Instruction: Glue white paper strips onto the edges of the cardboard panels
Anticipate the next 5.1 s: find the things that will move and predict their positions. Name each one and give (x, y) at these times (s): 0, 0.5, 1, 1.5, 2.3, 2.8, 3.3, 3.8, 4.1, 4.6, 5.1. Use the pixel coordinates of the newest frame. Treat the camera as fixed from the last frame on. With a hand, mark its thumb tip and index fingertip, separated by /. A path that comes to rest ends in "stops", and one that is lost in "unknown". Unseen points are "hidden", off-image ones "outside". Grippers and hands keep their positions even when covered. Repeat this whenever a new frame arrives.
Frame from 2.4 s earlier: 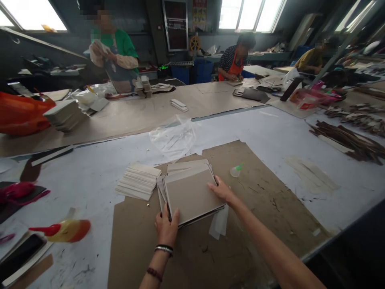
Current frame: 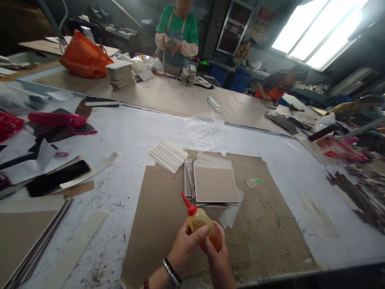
glue bottle with red nozzle: (203, 226) (239, 237) (230, 216) (224, 211) (234, 214) (239, 213) (227, 209) (227, 209) (231, 209) (228, 209) (231, 209)
left hand: (206, 227)/(204, 218) (245, 238)/(232, 225) (200, 201)/(196, 204) (202, 198)/(198, 203) (231, 210)/(232, 207) (222, 216)/(217, 215) (200, 198)/(196, 199) stops
right hand: (207, 237)/(213, 222) (251, 240)/(246, 231) (231, 222)/(239, 209) (229, 216)/(232, 205) (233, 224)/(248, 207) (238, 214)/(249, 206) (226, 213)/(234, 199) (227, 212)/(234, 199) (231, 212)/(238, 200) (228, 213)/(234, 201) (230, 212)/(238, 202)

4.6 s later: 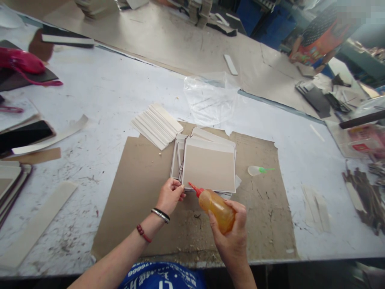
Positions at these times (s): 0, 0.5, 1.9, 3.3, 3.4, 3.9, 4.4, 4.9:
glue bottle with red nozzle: (216, 209) (220, 209) (234, 212) (247, 199) (247, 202) (242, 217) (232, 219) (231, 208)
white-edged cardboard panel: (209, 166) (209, 166) (209, 166) (210, 167) (209, 169) (148, 183) (88, 231) (89, 225)
left hand: (186, 185)/(181, 186) (185, 186)/(180, 185) (189, 187)/(181, 186) (185, 163)/(185, 162) (186, 165)/(184, 165) (112, 186)/(107, 182) (37, 236)/(27, 235) (187, 170)/(183, 168)
right hand: (214, 214)/(226, 203) (217, 213)/(231, 204) (236, 215)/(247, 211) (255, 202)/(252, 195) (255, 205)/(253, 198) (252, 220)/(247, 211) (241, 221)/(236, 211) (232, 211)/(241, 204)

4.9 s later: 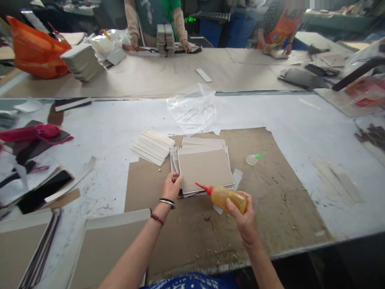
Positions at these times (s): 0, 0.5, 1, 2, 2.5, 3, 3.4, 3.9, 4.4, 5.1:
glue bottle with red nozzle: (228, 199) (215, 196) (222, 197) (252, 201) (238, 206) (235, 212) (203, 213) (232, 208) (231, 205) (238, 203)
white-edged cardboard panel: (206, 169) (206, 169) (206, 168) (205, 170) (205, 170) (183, 169) (169, 175) (113, 189) (117, 204) (119, 223)
left hand: (183, 176)/(180, 176) (184, 175)/(180, 174) (184, 174)/(180, 175) (189, 175)/(186, 174) (188, 176)/(185, 174) (165, 180)/(160, 179) (147, 189)/(145, 187) (82, 198)/(83, 193) (87, 210)/(89, 205) (129, 201)/(127, 197)
right hand: (228, 202)/(238, 193) (214, 200)/(224, 189) (220, 201)/(231, 190) (249, 203)/(262, 197) (236, 208)/(249, 200) (238, 213)/(243, 205) (200, 219)/(215, 205) (232, 207)/(237, 200) (232, 204)/(234, 197) (241, 202)/(241, 197)

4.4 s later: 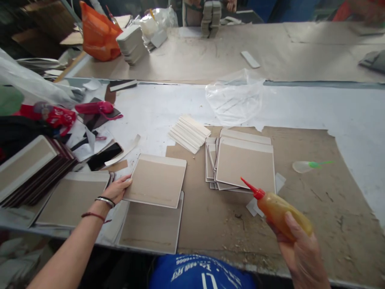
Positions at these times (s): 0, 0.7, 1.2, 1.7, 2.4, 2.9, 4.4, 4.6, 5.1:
glue bottle with red nozzle: (283, 214) (291, 214) (294, 190) (287, 208) (283, 222) (317, 230) (273, 221) (277, 217) (308, 222)
white-edged cardboard panel: (156, 181) (160, 198) stops
white-edged cardboard panel: (245, 165) (245, 165) (245, 165) (247, 172) (246, 172) (248, 173) (159, 182) (164, 184) (164, 184)
left hand: (136, 180)/(136, 176) (171, 181)/(169, 178) (221, 174)/(221, 172) (228, 187)/(218, 184) (227, 190)/(222, 185) (227, 190)/(220, 185) (134, 193)/(133, 190) (169, 174)/(170, 174) (224, 157)/(219, 154)
right hand: (287, 214)/(286, 206) (297, 215)/(293, 208) (302, 189)/(297, 185) (288, 208)/(300, 202) (281, 225)/(299, 219) (311, 230)/(337, 231) (279, 223)/(276, 212) (285, 218)/(281, 209) (328, 225)/(306, 213)

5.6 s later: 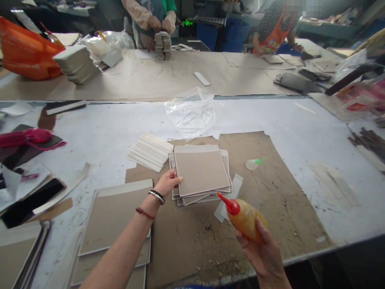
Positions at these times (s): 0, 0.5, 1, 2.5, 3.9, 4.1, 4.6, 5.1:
glue bottle with red nozzle: (247, 220) (221, 224) (236, 221) (226, 226) (233, 216) (226, 217) (227, 218) (253, 214)
white-edged cardboard panel: (202, 169) (197, 182) (195, 182) (140, 178) (119, 199) stops
white-edged cardboard panel: hidden hidden hidden (202, 171) (204, 172) (201, 176) (200, 179) (201, 179)
left hand: (185, 178)/(176, 179) (181, 197)/(178, 192) (181, 198)/(176, 192) (104, 196)/(110, 186) (189, 185)/(185, 186) (186, 192)/(183, 195) (186, 197)/(183, 200) (186, 198)/(181, 202)
right hand: (254, 219)/(247, 212) (220, 227)/(230, 215) (233, 223)/(247, 215) (228, 226)/(226, 215) (237, 218)/(241, 208) (227, 219)/(235, 210) (227, 220)/(238, 211) (252, 214)/(265, 211)

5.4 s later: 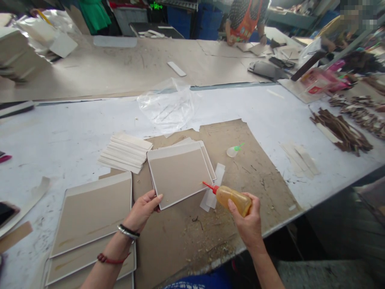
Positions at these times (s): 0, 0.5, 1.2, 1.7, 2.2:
glue bottle with red nozzle: (233, 201) (200, 219) (188, 210) (212, 201) (209, 219)
white-edged cardboard panel: (179, 175) (171, 179) (114, 188) (73, 189) (73, 200)
left hand: (165, 196)/(163, 199) (160, 204)/(163, 202) (99, 224)/(112, 214) (54, 228)/(67, 215) (49, 219)/(44, 222)
right hand: (230, 201)/(243, 195) (201, 222)/(212, 209) (184, 216)/(199, 196) (211, 196)/(211, 190) (208, 214)/(210, 207)

